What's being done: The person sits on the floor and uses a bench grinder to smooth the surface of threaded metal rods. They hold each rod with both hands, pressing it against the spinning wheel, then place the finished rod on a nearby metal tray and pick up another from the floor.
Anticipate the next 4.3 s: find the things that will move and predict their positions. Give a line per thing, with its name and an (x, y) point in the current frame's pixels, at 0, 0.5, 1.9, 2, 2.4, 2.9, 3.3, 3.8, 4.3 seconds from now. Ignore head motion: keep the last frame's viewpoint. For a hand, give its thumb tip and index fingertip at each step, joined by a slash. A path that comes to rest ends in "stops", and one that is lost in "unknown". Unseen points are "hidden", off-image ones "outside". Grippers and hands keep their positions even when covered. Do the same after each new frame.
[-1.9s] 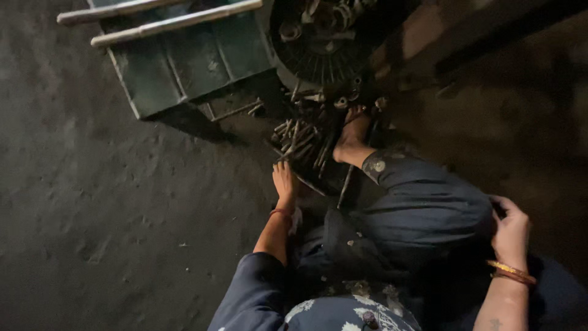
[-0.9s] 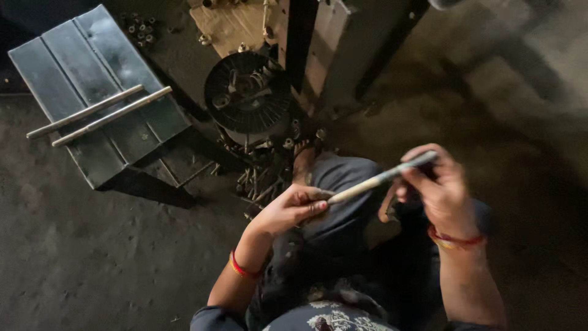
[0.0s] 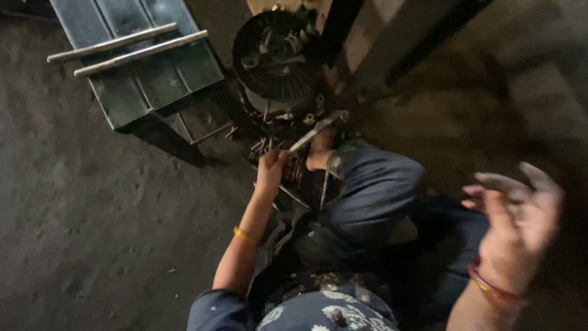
threaded metal rod with pale shank: (312, 133) (347, 146) (362, 160) stops
bunch of threaded metal rods: hidden hidden (297, 152) (288, 152) (291, 157) (328, 183) (327, 187) (326, 190) (292, 144)
grey threaded metal rod: hidden hidden hidden hidden hidden (343, 182) (340, 180) (347, 176) (388, 163)
left hand: (285, 151)/(290, 151) (350, 128)/(341, 131) (304, 148)/(303, 134) (296, 149)/(296, 134) (271, 139)/(266, 130) (328, 166)/(331, 147) (324, 180)/(322, 143) (312, 172)/(319, 154) (290, 126)/(297, 122)
right hand: (494, 190)/(524, 168) (493, 206)/(518, 199) (458, 196)/(473, 187) (457, 187)/(473, 179) (332, 174)/(335, 129) (360, 187)/(340, 182) (365, 205)/(354, 193) (388, 190)/(377, 189) (441, 182)/(421, 182)

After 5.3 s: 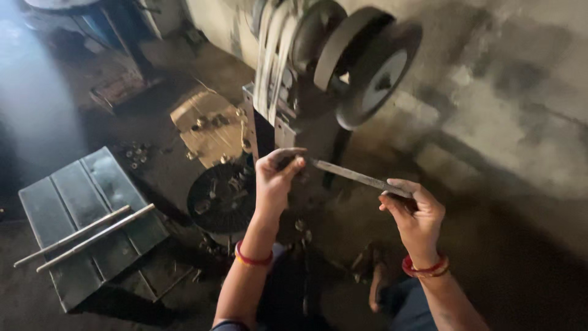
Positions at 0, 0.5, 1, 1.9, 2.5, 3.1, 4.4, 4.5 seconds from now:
grey threaded metal rod: (356, 177) (361, 146) (361, 143) (339, 132) (345, 137) (342, 134) (331, 130) (328, 127)
left hand: (306, 161)/(305, 150) (316, 121)/(317, 118) (318, 118)/(318, 115) (299, 109)/(298, 105) (309, 113)/(307, 106) (307, 112)/(307, 107) (289, 106)/(291, 101) (286, 107)/(288, 102)
right hand: (383, 195)/(390, 181) (387, 165)/(397, 158) (387, 159)/(397, 155) (359, 145)/(369, 142) (366, 152)/(377, 153) (366, 153)/(376, 155) (361, 145)/(366, 139) (358, 147)/(365, 143)

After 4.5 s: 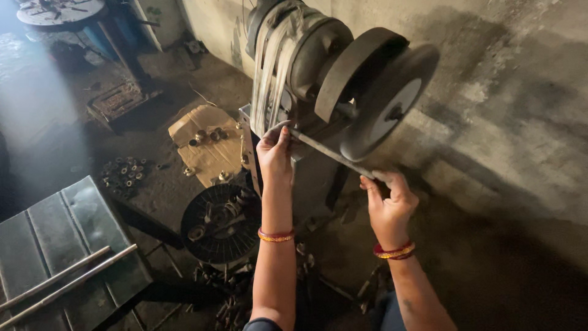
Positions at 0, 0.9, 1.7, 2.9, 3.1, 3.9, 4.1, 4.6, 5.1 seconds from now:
left hand: (286, 129)/(288, 123) (293, 129)/(295, 123) (292, 122)/(294, 117) (287, 119)/(289, 117) (289, 118)/(291, 114) (296, 120)/(297, 116) (296, 119)/(298, 115) (301, 121)/(300, 115) (294, 119)/(295, 113)

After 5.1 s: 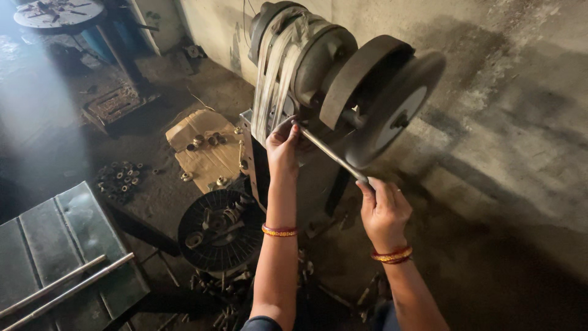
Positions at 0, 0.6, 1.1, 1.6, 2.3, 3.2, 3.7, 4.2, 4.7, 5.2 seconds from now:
grey threaded metal rod: (334, 156) (332, 155) (339, 158) (342, 161) (346, 164) (345, 162) (339, 158) (336, 156) (343, 160) (348, 164)
left hand: (296, 125)/(297, 119) (295, 125)/(298, 120) (303, 125)/(305, 120) (306, 125)/(308, 121) (310, 129)/(310, 122) (312, 127)/(310, 124) (307, 124)/(304, 119) (303, 124)/(301, 121) (310, 127)/(307, 125) (315, 131)/(313, 126)
right hand: (360, 180)/(370, 178) (359, 180)/(368, 175) (366, 184)/(374, 180) (367, 186)/(377, 181) (371, 189)/(381, 186) (369, 187)/(379, 182) (364, 182)/(374, 179) (360, 180)/(372, 178) (368, 184)/(378, 185) (372, 186)/(381, 189)

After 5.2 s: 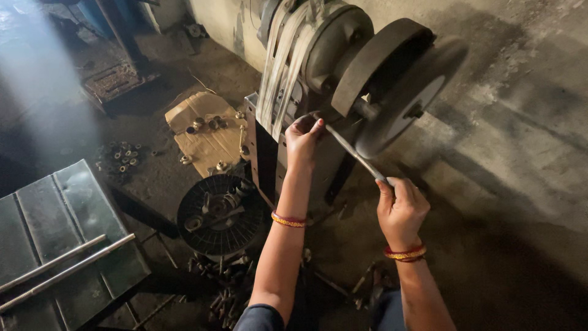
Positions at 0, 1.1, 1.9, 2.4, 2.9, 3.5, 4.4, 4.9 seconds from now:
grey threaded metal rod: (355, 154) (345, 145) (345, 145) (351, 151) (346, 146) (346, 145) (350, 149) (367, 152)
left hand: (321, 118)/(319, 113) (311, 112)/(313, 108) (312, 110)/(313, 106) (317, 116)/(316, 110) (309, 114)/(308, 111) (310, 116)/(310, 110) (316, 117)/(314, 112) (320, 123)/(323, 118)
right hand: (379, 176)/(388, 180) (368, 169)/(379, 168) (369, 170)/(379, 166) (376, 179)/(385, 173) (371, 169)/(378, 165) (370, 168)/(380, 169) (378, 172)/(385, 176) (397, 176)/(403, 173)

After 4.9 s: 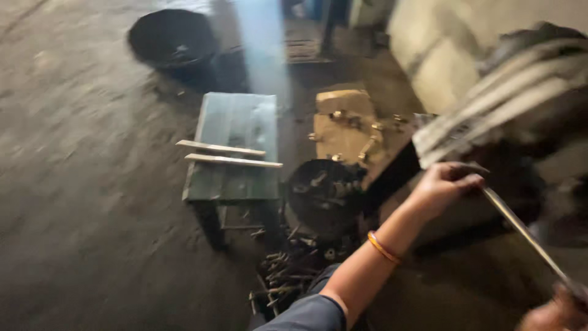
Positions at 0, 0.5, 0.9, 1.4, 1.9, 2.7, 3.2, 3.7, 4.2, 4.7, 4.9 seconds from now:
grey threaded metal rod: (524, 232) (534, 241) (511, 235) (507, 228) (520, 256) (501, 221) (522, 261) (499, 220) (517, 250) (514, 241) (504, 225)
left hand: (483, 175)/(489, 172) (487, 182)/(495, 179) (477, 180)/(479, 182) (470, 172)/(473, 171) (491, 193)/(493, 195) (466, 170)/(471, 170) (487, 198)/(489, 197) (466, 175)/(471, 170) (485, 196)/(487, 196) (479, 187)/(484, 188) (466, 177)/(474, 173)

